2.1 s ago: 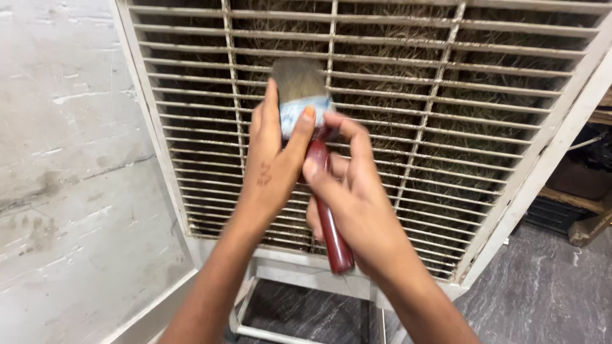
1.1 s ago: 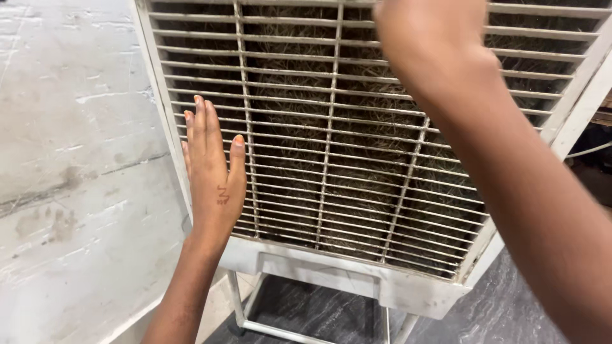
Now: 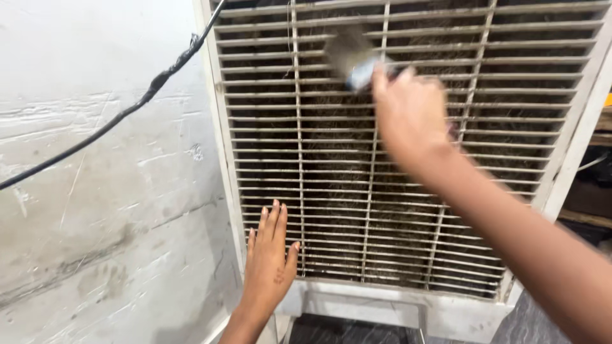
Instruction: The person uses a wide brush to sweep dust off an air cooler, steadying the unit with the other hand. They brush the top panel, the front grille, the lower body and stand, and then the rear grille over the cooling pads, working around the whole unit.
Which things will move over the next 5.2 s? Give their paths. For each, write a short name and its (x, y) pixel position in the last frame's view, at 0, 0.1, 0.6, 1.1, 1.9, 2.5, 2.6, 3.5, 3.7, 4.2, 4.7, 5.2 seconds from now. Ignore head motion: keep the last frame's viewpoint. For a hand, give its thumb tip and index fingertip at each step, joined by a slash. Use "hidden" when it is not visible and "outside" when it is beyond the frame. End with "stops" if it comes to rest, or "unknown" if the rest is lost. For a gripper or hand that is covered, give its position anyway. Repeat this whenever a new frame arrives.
wide paintbrush with dark red handle: (379, 78) (365, 136) (344, 143) (293, 201) (298, 82) (402, 49) outside (427, 91) (447, 90) (415, 271) (483, 73) (421, 298)
left hand: (294, 243)/(281, 206) (298, 245)/(284, 209) (301, 288)/(280, 248) (314, 282)/(283, 245) (274, 210)/(259, 176) (276, 81)/(266, 37) (285, 66)/(272, 20) (305, 111)/(291, 77) (305, 129)/(289, 95) (315, 148)/(298, 115) (321, 147)/(296, 109) (317, 153)/(295, 113)
right hand: (399, 101)/(388, 70) (386, 152)/(373, 123) (385, 165)/(340, 131) (302, 209)/(287, 187) (313, 100)/(292, 70) (440, 89)/(403, 61) (451, 28)/(425, 4) (467, 137)/(426, 105) (471, 126)/(446, 77) (444, 287)/(413, 269) (492, 116)/(487, 57) (447, 319)/(424, 283)

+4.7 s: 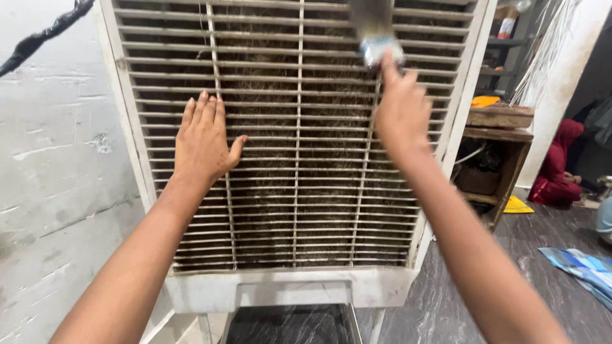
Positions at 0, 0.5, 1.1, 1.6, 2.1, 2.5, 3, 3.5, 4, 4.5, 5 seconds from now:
wide paintbrush with dark red handle: (386, 66) (346, 274) (223, 321) (465, 302) (256, 292) (354, 149) (352, 143) (349, 202) (354, 70) (336, 258) (422, 44)
left hand: (245, 134)/(216, 94) (241, 140)/(215, 98) (240, 148)/(214, 107) (244, 149)/(220, 111) (241, 154)/(219, 114) (240, 158)/(216, 102) (238, 155)/(211, 99) (236, 157)/(214, 97) stops
right hand: (395, 105)/(389, 52) (367, 289)/(348, 260) (227, 308)/(218, 297) (418, 276)/(447, 272) (266, 291)/(260, 260) (353, 184)/(352, 146) (372, 173)/(348, 137) (375, 217)/(348, 197) (379, 104)/(362, 81) (359, 261)/(330, 253) (404, 103)/(407, 63)

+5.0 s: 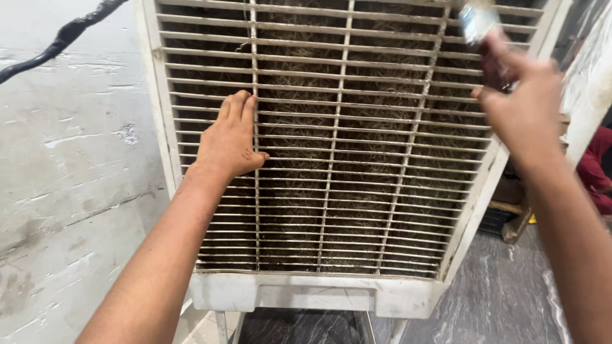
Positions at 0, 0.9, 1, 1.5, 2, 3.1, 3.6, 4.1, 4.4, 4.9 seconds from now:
wide paintbrush with dark red handle: (489, 42) (437, 50) (400, 89) (347, 216) (350, 134) (296, 255) (267, 158) (250, 324) (412, 336) outside
left hand: (266, 157)/(248, 94) (263, 160)/(248, 98) (264, 158)/(248, 96) (257, 154)/(248, 94) (256, 154)/(249, 94) (221, 257)/(210, 217) (203, 293)/(181, 256) outside/(128, 319) outside/(175, 318) outside/(137, 301)
right hand: (459, 107)/(466, 63) (429, 106)/(429, 58) (413, 133)/(403, 96) (378, 238)/(354, 220) (378, 171)/(355, 139) (323, 267)/(287, 250) (276, 189)/(262, 152) (242, 316)/(237, 303) (334, 313)/(338, 308) outside/(167, 319)

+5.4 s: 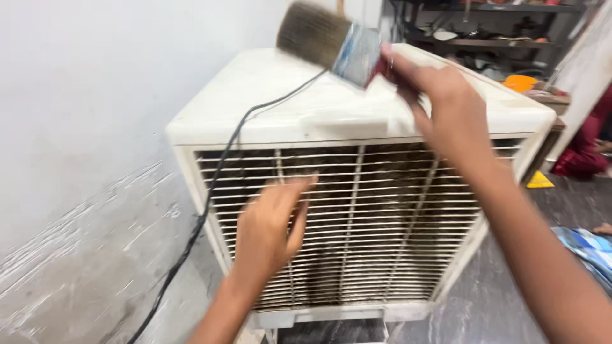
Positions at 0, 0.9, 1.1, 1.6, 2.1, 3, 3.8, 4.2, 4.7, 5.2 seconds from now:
wide paintbrush with dark red handle: (379, 63) (421, 86) (419, 86) (426, 87) stops
left hand: (303, 204)/(311, 179) (367, 63)/(347, 57) (361, 68)/(342, 64) (384, 82)/(363, 65) (398, 82)/(375, 66) (399, 79)/(373, 60) (397, 79)/(370, 60) (392, 82)/(368, 62) (385, 84)/(359, 69) (383, 88)/(358, 78)
right hand: (399, 101)/(389, 60) (429, 100)/(424, 76) (428, 101)/(423, 78) (432, 82)/(437, 46) (597, 50)/outside unknown

